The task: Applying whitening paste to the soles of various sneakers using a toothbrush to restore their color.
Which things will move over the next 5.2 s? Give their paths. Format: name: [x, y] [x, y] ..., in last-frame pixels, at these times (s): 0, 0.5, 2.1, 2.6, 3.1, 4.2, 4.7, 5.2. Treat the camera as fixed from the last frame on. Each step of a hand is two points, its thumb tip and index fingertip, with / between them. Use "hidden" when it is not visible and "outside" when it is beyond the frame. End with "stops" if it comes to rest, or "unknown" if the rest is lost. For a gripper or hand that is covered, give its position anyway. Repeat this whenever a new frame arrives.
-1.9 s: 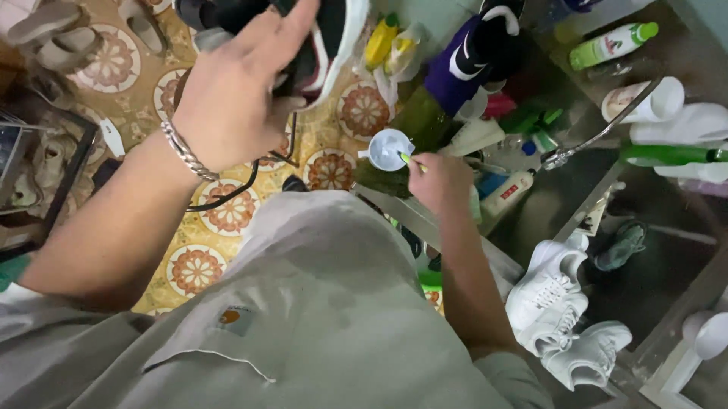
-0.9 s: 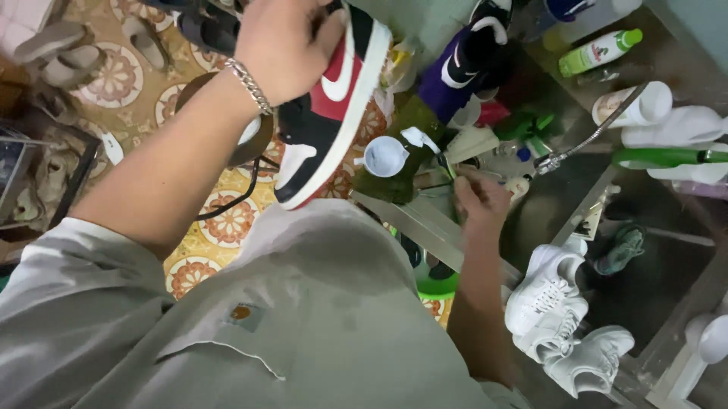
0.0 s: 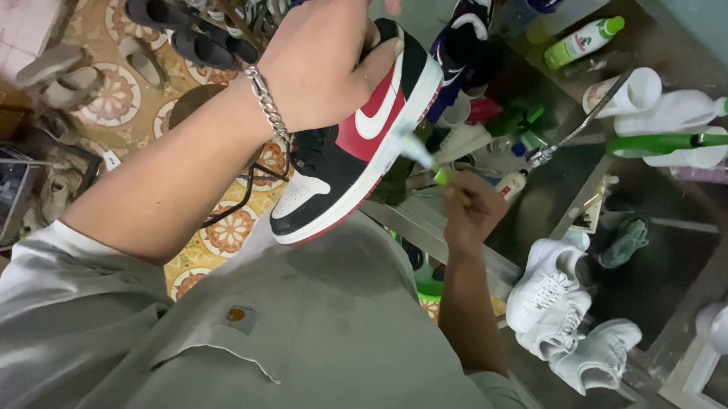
black, red and white sneaker: [355, 139] [339, 131] [286, 91] [254, 90] [275, 111] [319, 142] [320, 144] [280, 97]
green-handled toothbrush: [437, 173] [421, 181] [409, 154] [380, 165] [427, 166] [417, 216] [420, 172] [397, 159]
left hand: [383, 44]/[390, 16] [369, 40]/[376, 8] [276, 50]/[250, 29] [243, 78]/[198, 94] [248, 66]/[226, 89] [310, 90]/[310, 41] [309, 92]/[312, 43] [265, 101]/[241, 31]
right hand: [448, 183]/[446, 185] [440, 186]/[439, 181] [418, 164]/[419, 158] [391, 167]/[398, 180] [444, 181]/[442, 189] [431, 218]/[429, 210] [433, 178]/[432, 170] [406, 161]/[406, 164]

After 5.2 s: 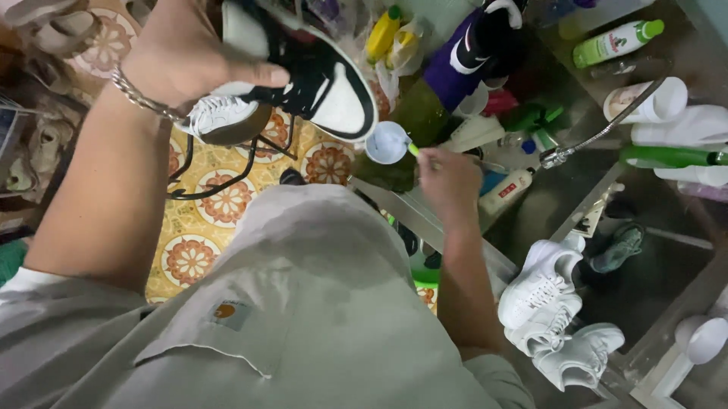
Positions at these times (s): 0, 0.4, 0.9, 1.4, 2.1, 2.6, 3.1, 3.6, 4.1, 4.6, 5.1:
black, red and white sneaker: [305, 74] [270, 71] [292, 105] [320, 121] [315, 125] [307, 126] [300, 134] [296, 147] [297, 162] [303, 155] [384, 58]
green-handled toothbrush: [413, 149] [395, 151] [463, 160] [467, 172] [461, 186] [447, 202] [447, 194] [439, 200] [435, 208] [430, 156] [542, 180]
left hand: [289, 77]/outside [223, 38]/[191, 8] [255, 49]/[228, 42] [286, 60]/[260, 41] [280, 64]/[252, 46] [272, 69]/[246, 45] [264, 78]/[236, 52] [261, 95]/[236, 65] [260, 109]/[234, 83] [262, 107]/[237, 78] [353, 39]/[342, 12]
right hand: [423, 153]/[422, 156] [401, 153]/[403, 153] [475, 177]/[472, 172] [475, 183]/[477, 175] [480, 189]/[471, 201] [457, 210]/[453, 203] [452, 194]/[454, 190] [444, 193]/[440, 195] [440, 201]/[438, 207] [436, 172]/[433, 187] [537, 198]/[529, 203]

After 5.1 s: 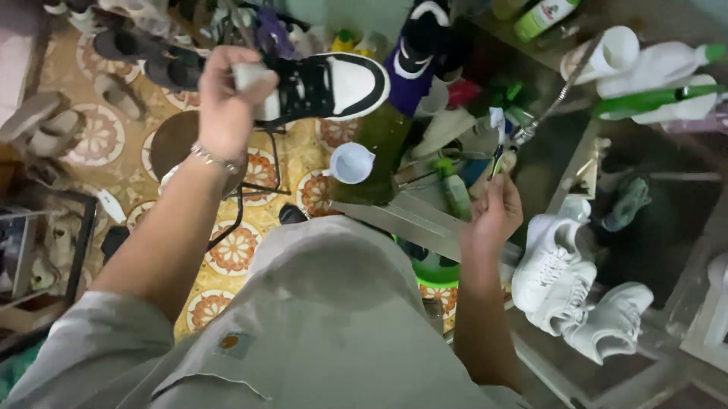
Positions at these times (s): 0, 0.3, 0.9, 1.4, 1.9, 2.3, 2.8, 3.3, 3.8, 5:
black, red and white sneaker: [313, 87] [377, 99] [462, 146] [586, 158] [677, 50] outside outside outside stops
green-handled toothbrush: [497, 159] [512, 185] [586, 208] [619, 188] outside outside outside [637, 72] [523, 161] [356, 172]
left hand: [274, 80]/[256, 60] [358, 87]/[356, 69] [454, 162]/[462, 137] [585, 169]/[586, 170] [431, 153]/[442, 149] [339, 187]/[347, 163] [346, 169]/[353, 163] [336, 166]/[339, 165] [205, 189]/[172, 185] [198, 180]/[196, 164]
right hand: [497, 178]/[490, 185] [512, 203]/[511, 194] [546, 203]/[541, 217] [563, 172]/[567, 178] [725, 63]/outside outside outside [704, 36]/[708, 47] [515, 169]/[506, 178] [361, 177]/[363, 174]

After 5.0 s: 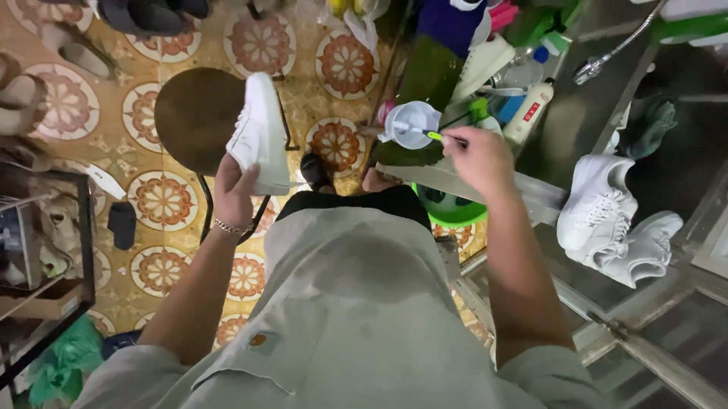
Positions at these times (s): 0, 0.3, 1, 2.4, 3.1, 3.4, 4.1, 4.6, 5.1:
green-handled toothbrush: [433, 135] [480, 135] [556, 147] [604, 144] [585, 136] [585, 114] [562, 110] [516, 99] [542, 112]
white low-top sneaker: [260, 134] [326, 105] [430, 98] [503, 139] [465, 144] [458, 149] [451, 155] [443, 118] [420, 131]
left hand: [256, 162]/[246, 142] [313, 150]/[302, 147] [409, 117]/[412, 117] [506, 161]/[511, 158] [448, 171]/[459, 159] [434, 174]/[444, 164] [448, 182]/[414, 191] [432, 203]/[375, 234] [411, 221]/[365, 251]
right hand: [442, 142]/[440, 136] [491, 154]/[491, 134] [553, 159]/[558, 148] [610, 154]/[611, 153] [593, 133]/[593, 136] [600, 117]/[589, 120] [577, 112]/[573, 115] [525, 108]/[528, 99] [438, 122]/[443, 138]

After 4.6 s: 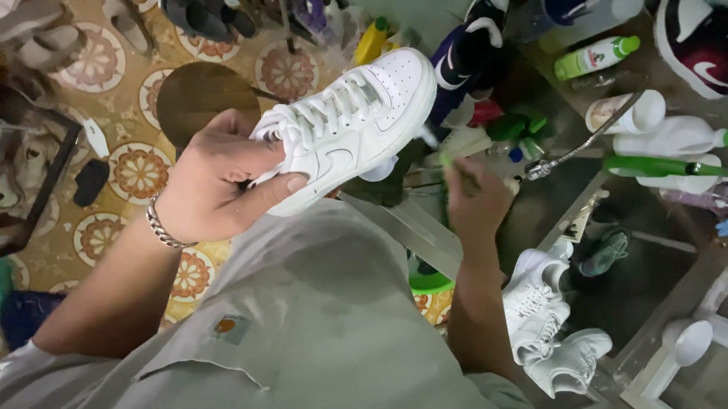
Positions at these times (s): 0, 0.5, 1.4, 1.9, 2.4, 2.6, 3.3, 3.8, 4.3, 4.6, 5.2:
green-handled toothbrush: [444, 157] [459, 171] [491, 202] [488, 222] [502, 188] [447, 221] [409, 224] [455, 169] [380, 161] [369, 160] [431, 170]
white low-top sneaker: [347, 127] [320, 134] [369, 168] [398, 191] [391, 183] [385, 175] [379, 138] [372, 137] [293, 111] [291, 125] [314, 128]
left hand: [297, 176]/[238, 183] [279, 188]/[232, 202] [310, 191]/[243, 198] [329, 200]/[352, 184] [335, 192]/[337, 200] [331, 183]/[348, 169] [333, 143]/[349, 139] [347, 143]/[365, 136] [284, 136]/[288, 119] [238, 127]/[263, 122] [288, 131]/[295, 121]
right hand: [449, 166]/[453, 160] [391, 168]/[389, 180] [495, 210]/[489, 204] [493, 224]/[495, 221] [507, 197]/[514, 194] [455, 219]/[457, 220] [416, 222]/[418, 216] [464, 176]/[464, 168] [394, 172]/[395, 178] [385, 167]/[387, 181] [441, 178]/[439, 182]

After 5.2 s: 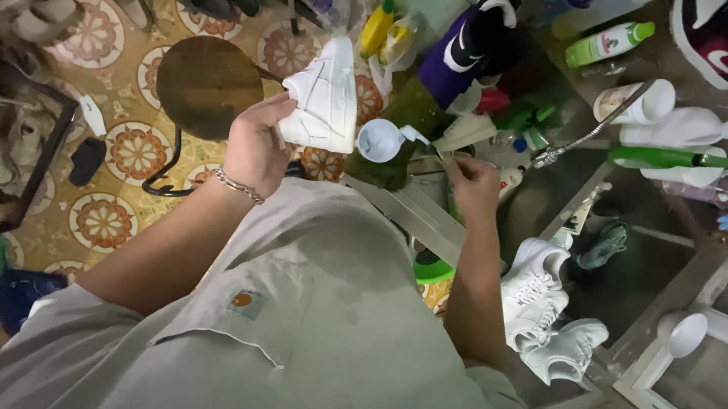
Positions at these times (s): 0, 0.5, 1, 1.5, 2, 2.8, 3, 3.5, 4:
green-handled toothbrush: [438, 152] [459, 165] [457, 181] [455, 170] [432, 207] [444, 138] [397, 146] [382, 145] [458, 155]
white low-top sneaker: [323, 100] [371, 114] [383, 131] [381, 139] [378, 138] [367, 114] [320, 98] [289, 87] [354, 93]
left hand: [297, 102]/[304, 93] [351, 117]/[359, 112] [365, 116]/[367, 121] [368, 129]/[375, 128] [364, 134]/[370, 139] [348, 113]/[356, 107] [312, 122]/[304, 108] [301, 111]/[292, 93] [341, 103]/[326, 102]
right hand: [448, 160]/[446, 165] [467, 174]/[458, 183] [463, 183]/[465, 178] [461, 174]/[462, 168] [440, 204]/[439, 200] [450, 149]/[451, 147] [400, 151]/[403, 152] [391, 152]/[392, 156] [466, 166]/[470, 157]

